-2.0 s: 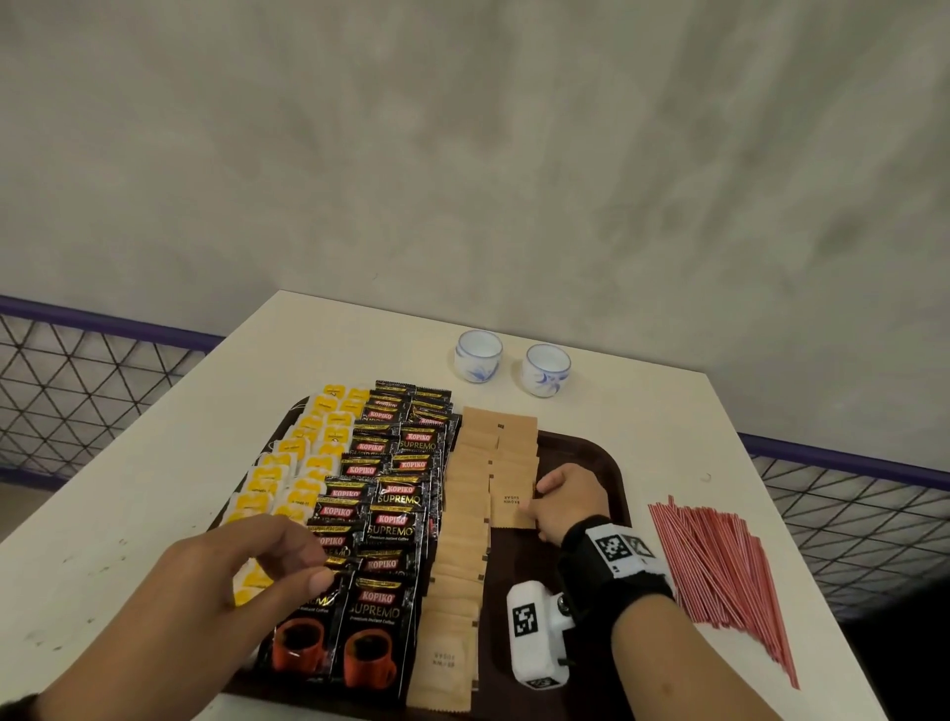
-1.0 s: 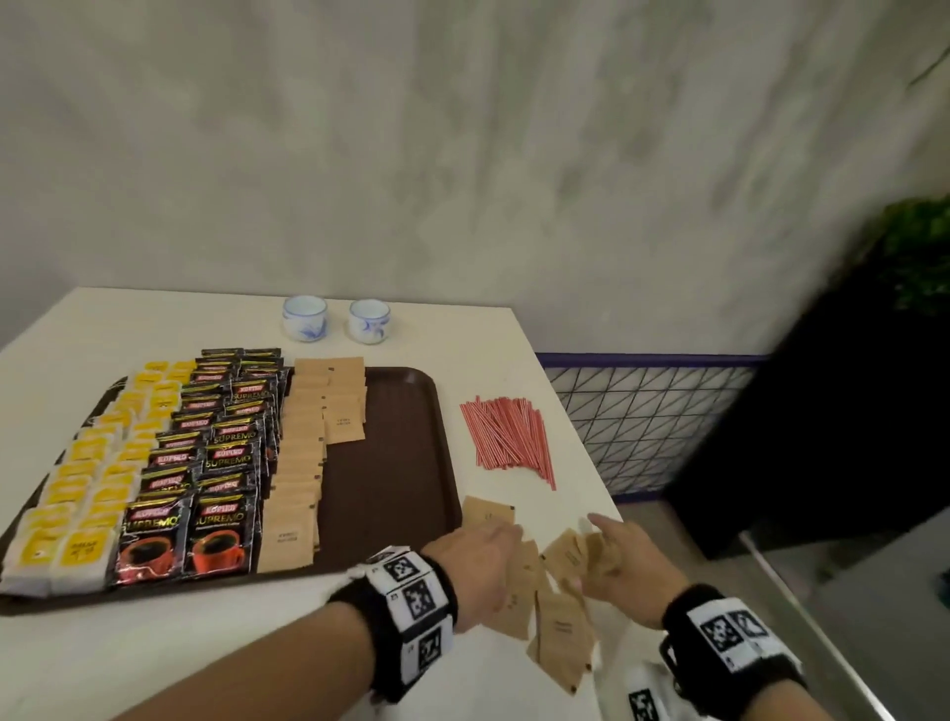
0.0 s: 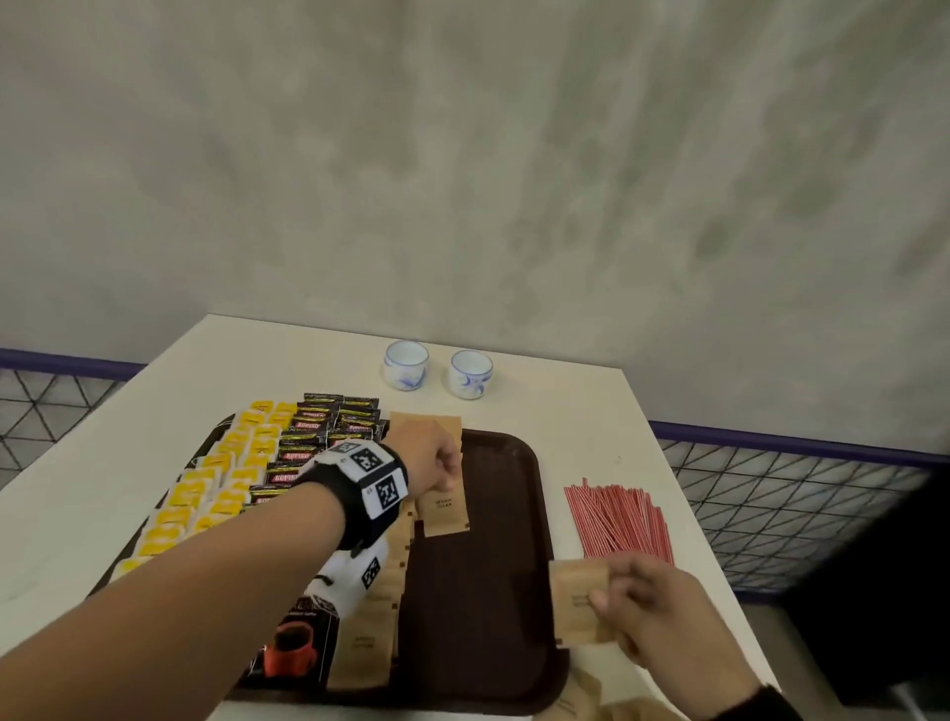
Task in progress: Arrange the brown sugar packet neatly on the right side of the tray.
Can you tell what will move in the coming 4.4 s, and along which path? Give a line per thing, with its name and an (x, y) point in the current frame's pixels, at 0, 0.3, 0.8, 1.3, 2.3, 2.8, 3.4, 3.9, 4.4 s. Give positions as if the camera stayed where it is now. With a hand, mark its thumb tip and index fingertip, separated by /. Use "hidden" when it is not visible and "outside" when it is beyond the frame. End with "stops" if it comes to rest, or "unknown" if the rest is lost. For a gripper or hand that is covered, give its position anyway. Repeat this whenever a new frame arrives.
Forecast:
brown sugar packet: (580, 601) (510, 563) (448, 520) (436, 527) (441, 548) (441, 548) hidden hidden hidden
brown sugar packet: hidden hidden hidden hidden outside outside (441, 539) stops
brown sugar packet: hidden hidden hidden hidden outside outside outside (547, 627) (445, 564)
left hand: (456, 481)/(460, 473) (445, 483)/(449, 473) (418, 400)/(407, 402) (217, 496)/(217, 474) outside (527, 716)/(538, 700) (445, 530)/(451, 505) (438, 494)/(412, 457) (285, 538)/(265, 521)
right hand: (594, 603)/(586, 589) (521, 555)/(523, 544) (454, 516)/(470, 506) (452, 519)/(458, 511) outside outside (685, 719)/(669, 695) (556, 635)/(575, 601) (455, 550)/(460, 530)

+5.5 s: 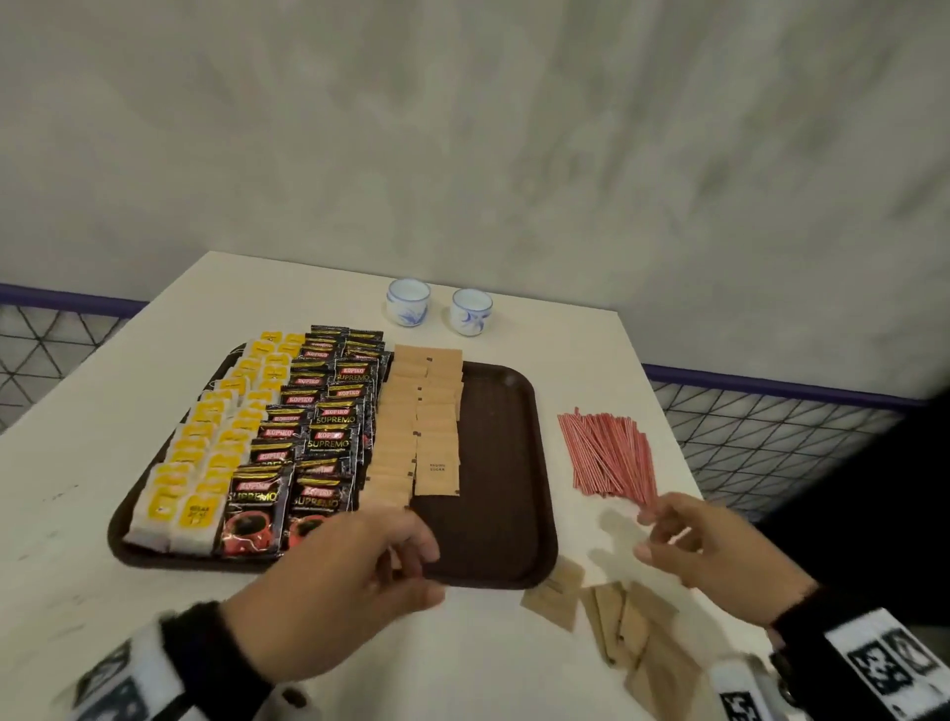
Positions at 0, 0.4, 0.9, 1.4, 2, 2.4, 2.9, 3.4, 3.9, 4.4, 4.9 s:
brown sugar packet: (555, 592) (574, 583) (529, 707) (471, 666) (417, 518) (431, 504) (436, 487) (439, 510) (439, 510) (439, 510) hidden
brown sugar packet: (663, 673) (665, 692) (681, 677) (476, 503) (443, 485) hidden hidden hidden hidden hidden hidden
brown sugar packet: hidden hidden hidden hidden hidden hidden hidden hidden (623, 627) (631, 627) (451, 538)
brown sugar packet: hidden hidden hidden hidden hidden hidden hidden (653, 640) (671, 639) (658, 658) (533, 524)
left hand: (452, 597)/(449, 570) (579, 642)/(593, 585) (526, 690)/(542, 631) (477, 644)/(488, 631) (419, 499)/(434, 478) (435, 494)/(427, 464) (376, 475)/(360, 453) (424, 528)/(418, 511) (579, 637)/(577, 598) (606, 659)/(610, 627) (430, 530)/(457, 504)
right hand: (627, 556)/(638, 531) (653, 684)/(653, 586) (691, 699)/(695, 672) (492, 495)/(492, 473) (452, 474)/(471, 449) (448, 497)/(447, 477) (453, 483)/(461, 466) (605, 515)/(620, 486) (629, 655)/(662, 610) (678, 669)/(662, 660) (551, 509)/(538, 488)

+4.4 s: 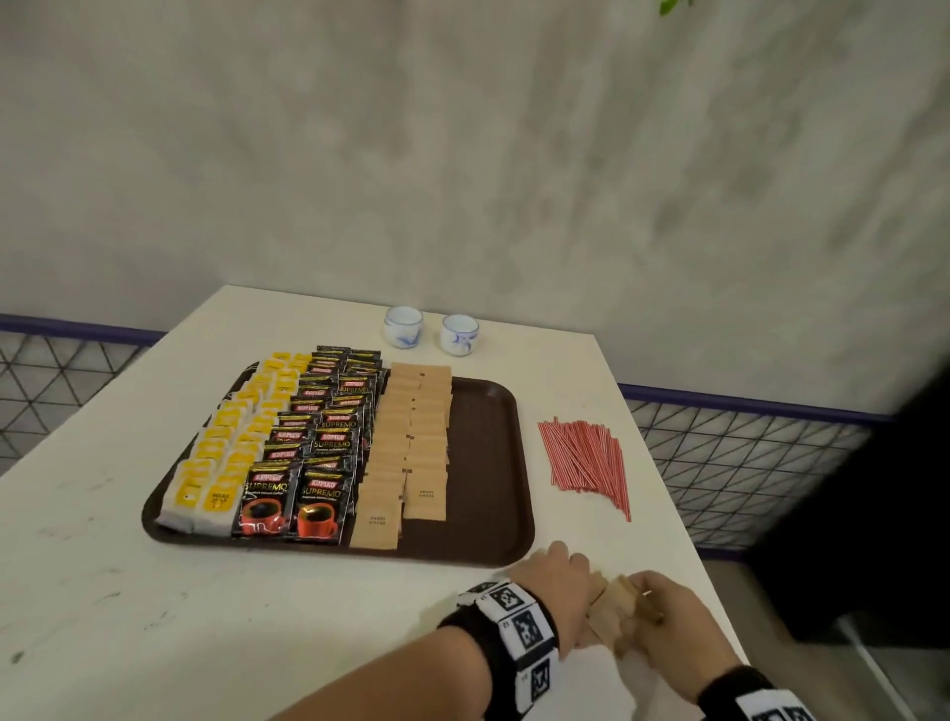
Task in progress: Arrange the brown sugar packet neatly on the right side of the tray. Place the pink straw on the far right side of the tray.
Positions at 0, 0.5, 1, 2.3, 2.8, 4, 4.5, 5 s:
brown sugar packet: (595, 595) (437, 518) (429, 504) hidden hidden hidden hidden hidden
brown sugar packet: (615, 612) (503, 492) (445, 520) (422, 522) (422, 522) hidden hidden hidden
brown sugar packet: (559, 588) (559, 588) hidden (550, 599) (479, 530) (424, 523) stops
left hand: (571, 616)/(575, 592) (418, 505)/(441, 486) (418, 501)/(433, 463) (352, 547)/(349, 509) (330, 554)/(325, 516) (195, 595)/(214, 520) unknown
right hand: (638, 632)/(622, 620) (522, 489)/(510, 470) (459, 520)/(458, 504) (547, 614)/(570, 600) (498, 579)/(501, 554) (533, 482)/(579, 466) (534, 453)/(623, 432) (574, 451)/(586, 452)

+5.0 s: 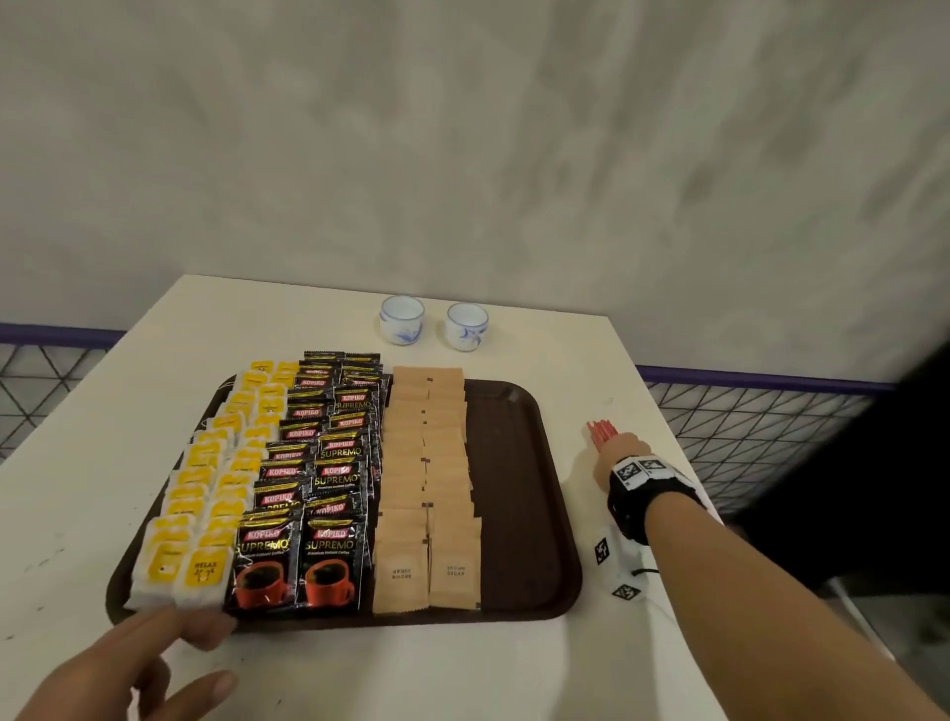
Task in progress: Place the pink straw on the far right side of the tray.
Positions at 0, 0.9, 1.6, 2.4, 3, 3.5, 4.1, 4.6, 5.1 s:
bunch of pink straws: (610, 450) (670, 568) (603, 620) (689, 566) (675, 561) (675, 556) (673, 568) (671, 556) (679, 562)
left hand: outside outside/(242, 695) outside outside outside outside outside outside outside
right hand: (606, 461)/(618, 459) (646, 552)/(651, 563) (573, 615)/(581, 615) (654, 543)/(665, 548) (639, 543)/(653, 538) (641, 544)/(640, 542) (640, 555)/(642, 560) (631, 543)/(639, 542) (642, 544)/(648, 540)

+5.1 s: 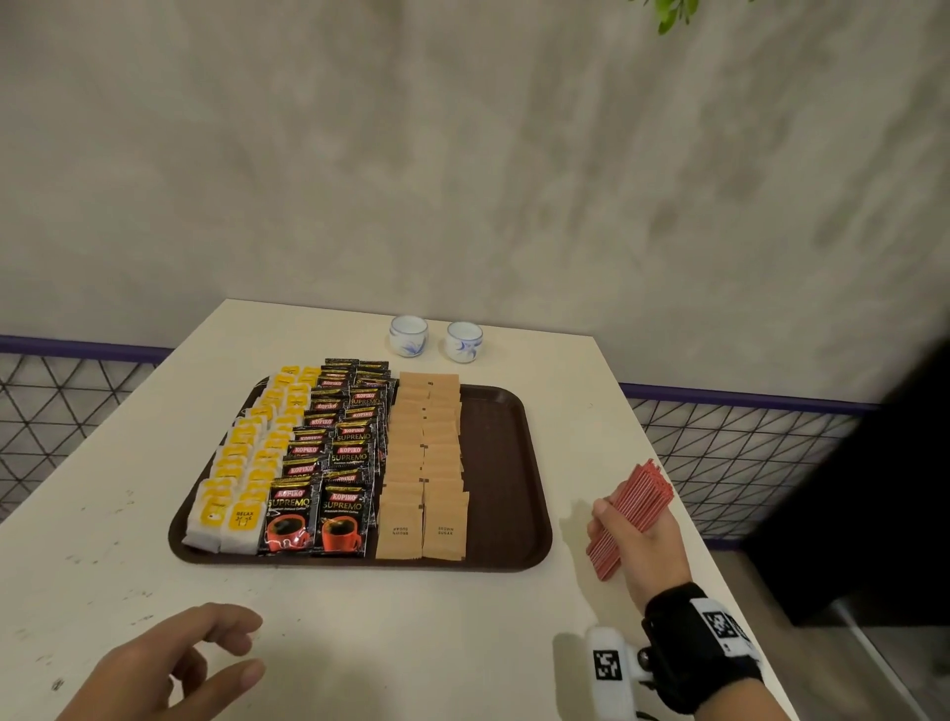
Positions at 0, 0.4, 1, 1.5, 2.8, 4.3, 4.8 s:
bunch of pink straws: (629, 519) (595, 504) hidden hidden (503, 485) stops
dark brown tray with packets: (368, 467) (368, 467) (368, 467) (368, 467) (368, 467) (377, 490) (384, 509)
left hand: (249, 714)/(269, 636) (273, 698)/(287, 620) unknown
right hand: (598, 504)/(604, 502) (559, 501)/(566, 490) unknown

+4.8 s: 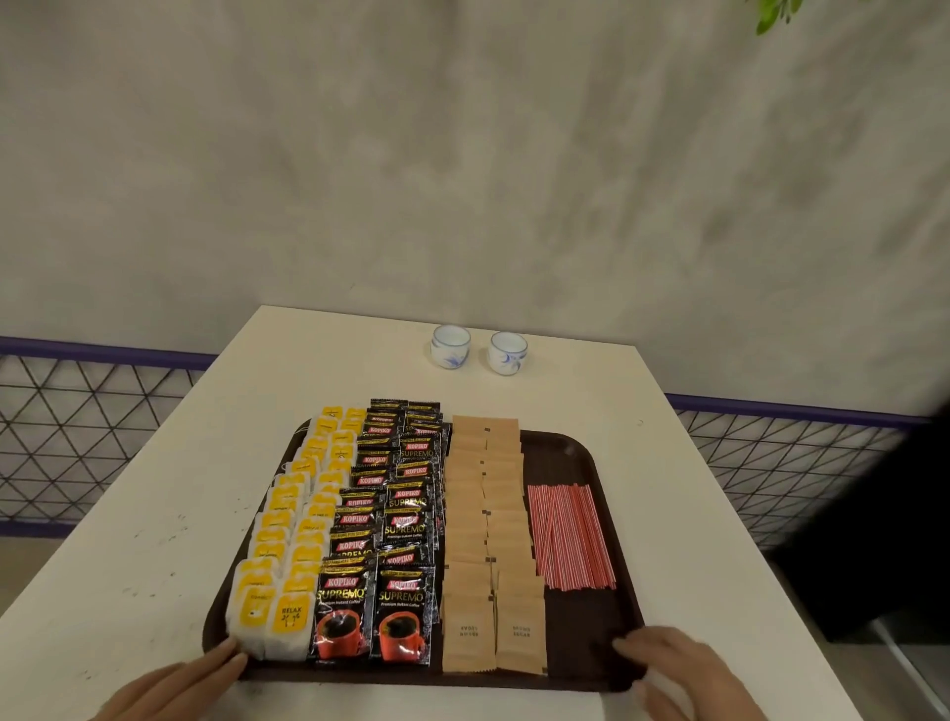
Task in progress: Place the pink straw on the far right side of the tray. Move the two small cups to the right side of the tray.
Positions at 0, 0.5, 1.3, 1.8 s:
small blue-and-white cup: (450, 348) (450, 348) (470, 348) (577, 405)
small blue-and-white cup: (506, 354) (506, 354) (534, 363) (661, 466)

